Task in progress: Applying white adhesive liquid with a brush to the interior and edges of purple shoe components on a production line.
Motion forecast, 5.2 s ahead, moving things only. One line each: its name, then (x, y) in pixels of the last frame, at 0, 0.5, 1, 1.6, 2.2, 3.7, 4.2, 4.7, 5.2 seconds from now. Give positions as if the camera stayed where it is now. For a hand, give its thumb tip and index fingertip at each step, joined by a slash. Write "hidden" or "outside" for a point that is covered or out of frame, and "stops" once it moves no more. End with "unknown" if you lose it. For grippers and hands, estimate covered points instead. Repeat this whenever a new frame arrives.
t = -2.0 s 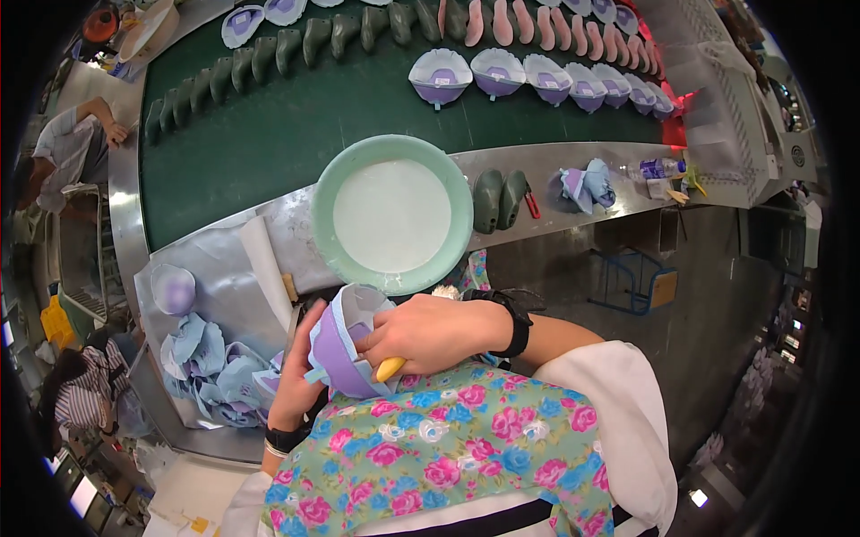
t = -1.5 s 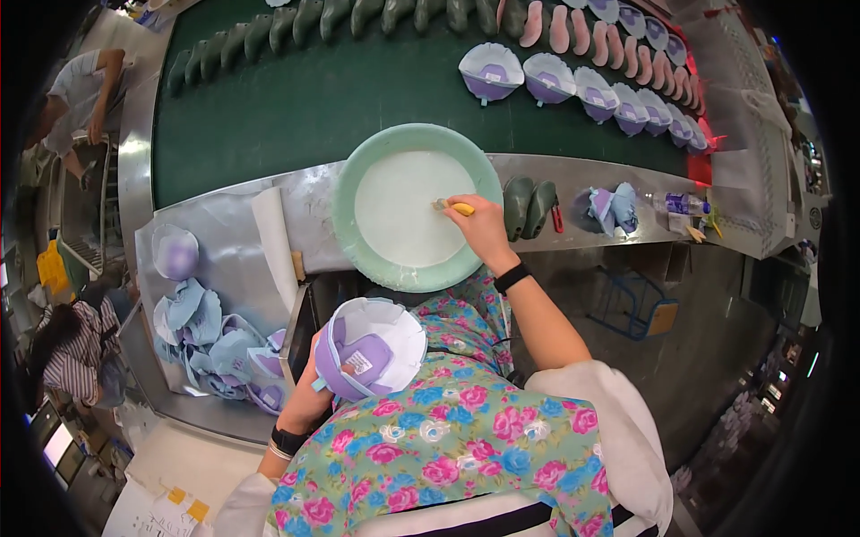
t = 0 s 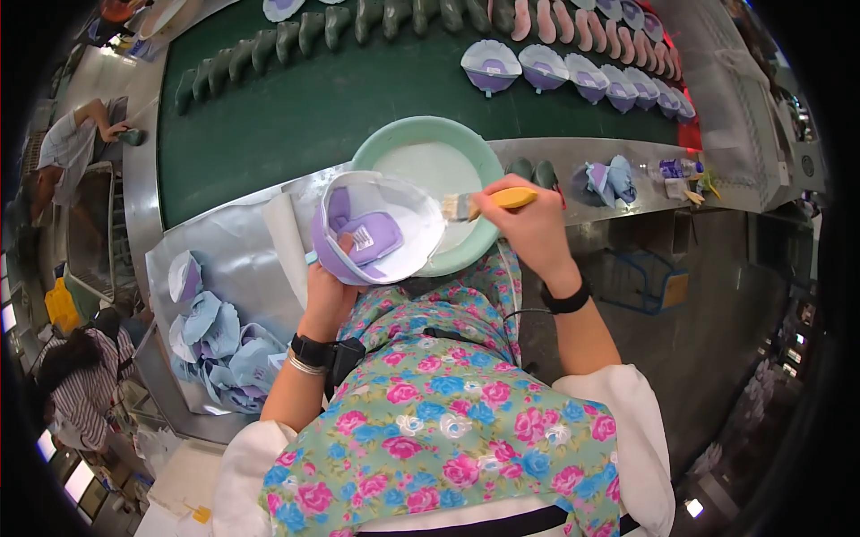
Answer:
yellow-handled brush: (489, 203) (513, 194) (613, 198) (575, 161) (331, 228) (443, 201) (443, 196) (463, 248) (409, 230)
purple and blue shoe upper: (376, 228) (467, 263) (432, 68) (462, 66) stops
purple and blue shoe upper: (184, 277) (184, 277) (184, 277) (184, 277) (186, 224) (360, 318) (403, 250) (370, 216) (361, 261)
left hand: (346, 241)/(337, 215) (442, 254)/(458, 263) (426, 86)/(407, 77) (238, 262)/(218, 256) (200, 256)/(201, 246) (338, 338)/(338, 314) (373, 266)/(377, 244) (347, 244)/(335, 208) (343, 250)/(365, 241)
right hand: (476, 204)/(484, 202) (507, 202)/(508, 198) (617, 184)/(615, 195) (576, 132)/(576, 154) (317, 228)/(303, 216) (439, 205)/(442, 197) (444, 210)/(441, 193) (455, 237)/(461, 249) (409, 242)/(406, 229)

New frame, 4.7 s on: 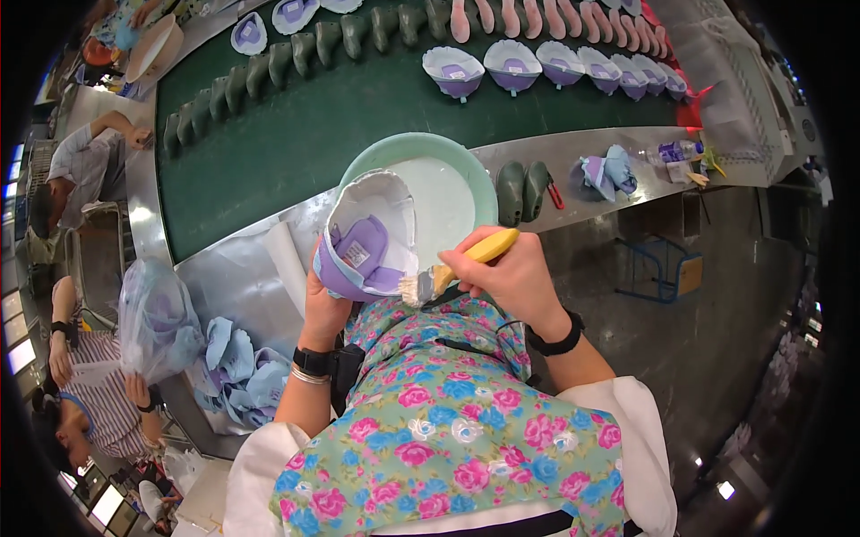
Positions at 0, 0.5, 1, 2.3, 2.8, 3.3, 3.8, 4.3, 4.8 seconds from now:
yellow-handled brush: (460, 266) (398, 255) (402, 252) (557, 169) (506, 175) (297, 302) (338, 342) (403, 283) (415, 216)
purple and blue shoe upper: (367, 238) (363, 283) (391, 297) (382, 87) (426, 80) stops
purple and blue shoe upper: hidden hidden hidden hidden (219, 344) (210, 280) (271, 284) (336, 338) (334, 344)
left hand: (347, 266)/(333, 232) (346, 272)/(368, 261) (377, 289)/(404, 267) (405, 106)/(402, 103) (237, 357)/(212, 348) (187, 296)/(184, 279) (203, 269)/(242, 235) (330, 344)/(314, 303) (321, 353)/(316, 327)
right hand: (449, 256)/(458, 266) (398, 267)/(394, 255) (399, 255)/(402, 245) (559, 148)/(561, 158) (491, 132)/(496, 160) (290, 292)/(260, 280) (333, 331)/(314, 327) (374, 288)/(382, 279) (412, 221)/(414, 215)

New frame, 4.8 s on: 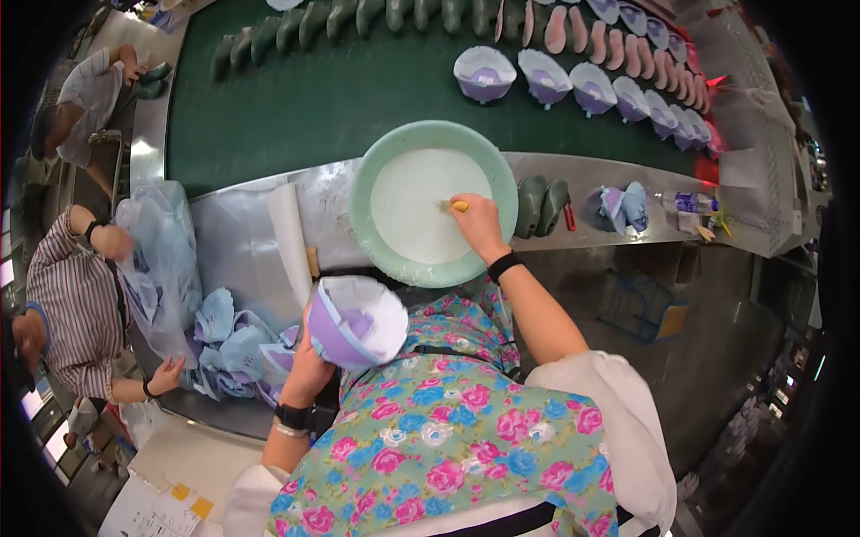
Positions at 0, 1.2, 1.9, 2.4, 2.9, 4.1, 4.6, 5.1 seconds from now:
yellow-handled brush: (454, 205) (482, 227) (476, 242) (580, 204) (578, 168) (435, 258) (419, 333) (550, 233)
purple and blue shoe upper: (356, 322) (377, 217) (401, 282) (427, 52) (525, 68) stops
purple and blue shoe upper: hidden hidden hidden hidden hidden (337, 159) (374, 245) (402, 381)
left hand: (336, 330)/(334, 301) (348, 235)/(349, 205) (376, 257)/(377, 272) (414, 69)/(411, 56) (318, 192)/(316, 181) (323, 158)/(362, 157) (386, 304)/(364, 237) (393, 382)/(397, 365)
right hand: (451, 209)/(453, 203) (475, 220)/(486, 221) (478, 229)/(486, 235) (586, 191)/(585, 201) (590, 135)/(580, 153) (370, 287)/(372, 269) (400, 376)/(401, 335) (541, 224)/(543, 228)

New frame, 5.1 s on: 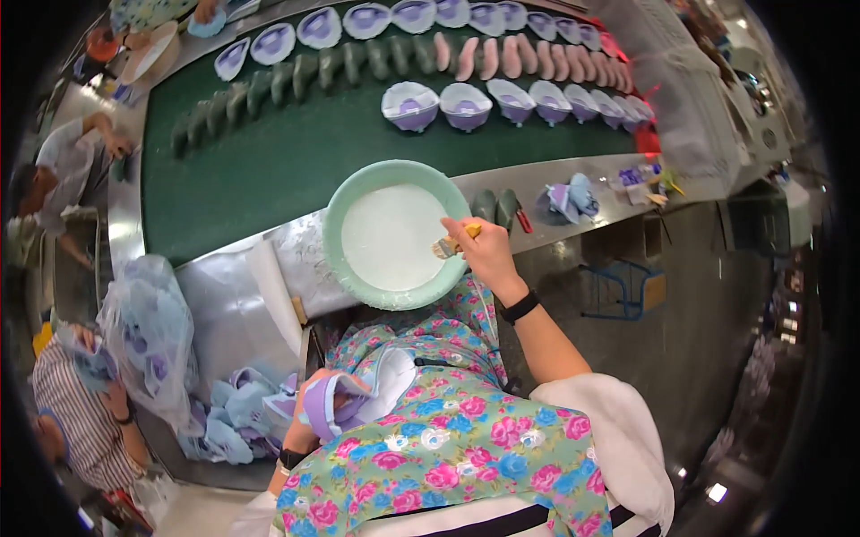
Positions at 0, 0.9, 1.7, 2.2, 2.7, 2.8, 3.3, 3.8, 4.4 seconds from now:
yellow-handled brush: (457, 240) (399, 239) (440, 233) (373, 241) (524, 219) (523, 223) (494, 189) (373, 216) (339, 247)
purple and blue shoe upper: (356, 395) (367, 304) (343, 251) (388, 300) (343, 150) (350, 120) hidden hidden hidden
purple and blue shoe upper: hidden hidden hidden hidden hidden hidden hidden (297, 406) (235, 287)
left hand: (349, 398)/(349, 381) (343, 310)/(334, 285) (317, 270)/(316, 251) (364, 281)/(381, 292) (329, 162)/(332, 152) (340, 134)/(333, 124) (281, 233)/(281, 226) (284, 405)/(297, 414) (272, 321)/(253, 313)
right hand: (445, 234)/(450, 238) (408, 244)/(400, 229) (433, 231)/(443, 232) (379, 258)/(375, 248) (526, 210)/(526, 216) (524, 213)/(525, 220) (499, 175)/(495, 184) (350, 183)/(364, 208) (316, 225)/(330, 242)

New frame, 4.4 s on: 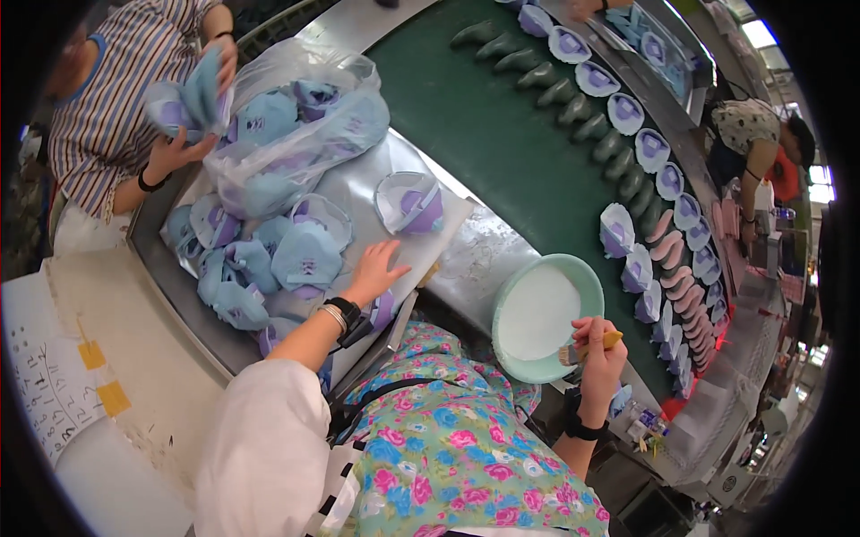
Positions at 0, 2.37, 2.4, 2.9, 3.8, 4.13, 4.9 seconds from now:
yellow-handled brush: (590, 346) (586, 346) (590, 345) (578, 395) (613, 397) (609, 396) (615, 342)
purple and blue shoe upper: (408, 203) (503, 338) (506, 339) (535, 312) (552, 317) (591, 194) (592, 222)
left hand: (406, 263)/(396, 237) (485, 327)/(489, 319) (487, 328)/(492, 320) (512, 314)/(517, 302) (544, 295)/(547, 302) (584, 199)/(587, 193) (300, 208)/(308, 193)
right hand: (597, 321)/(582, 331) (585, 357)/(589, 345) (588, 356)/(592, 345) (584, 387)/(578, 390) (622, 390)/(616, 398) (617, 391)/(611, 396) (622, 318)/(608, 327)

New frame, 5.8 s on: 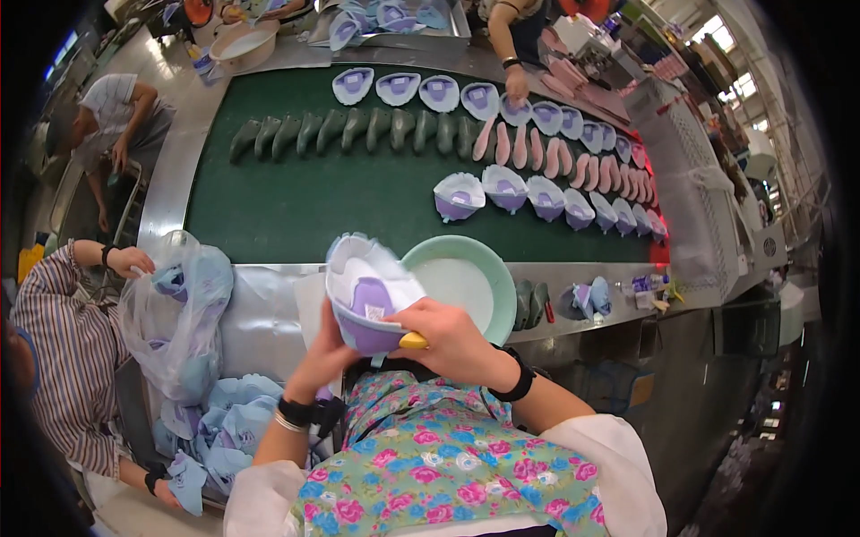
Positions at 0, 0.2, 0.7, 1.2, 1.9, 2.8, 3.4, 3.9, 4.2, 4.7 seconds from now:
yellow-handled brush: (414, 341) (429, 351) (469, 309) (476, 308) (499, 332) (526, 324) (548, 308) (511, 276) (441, 304) (349, 335)
purple and blue shoe upper: (371, 293) (382, 313) (362, 404) (415, 353) (416, 308) (445, 340) (430, 183) stops
purple and blue shoe upper: (309, 397) (309, 397) (309, 397) (309, 397) (309, 397) (309, 397) (309, 397) (309, 397) (296, 392) (294, 309)
left hand: (358, 337)/(338, 285) (389, 348)/(354, 295) (362, 410)/(359, 383) (403, 351)/(407, 335) (400, 327)/(394, 298) (424, 316)/(433, 320) (417, 205)/(415, 207) (245, 434)/(246, 439) (320, 400)/(308, 398) (304, 338)/(305, 331)
right hand: (399, 351)/(391, 327) (417, 361)/(411, 342) (465, 309)/(468, 306) (480, 315)/(476, 301) (498, 326)/(500, 328) (527, 314)/(528, 321) (549, 299)/(550, 304) (504, 252)/(500, 272) (425, 279)/(425, 296) (341, 344)/(323, 315)

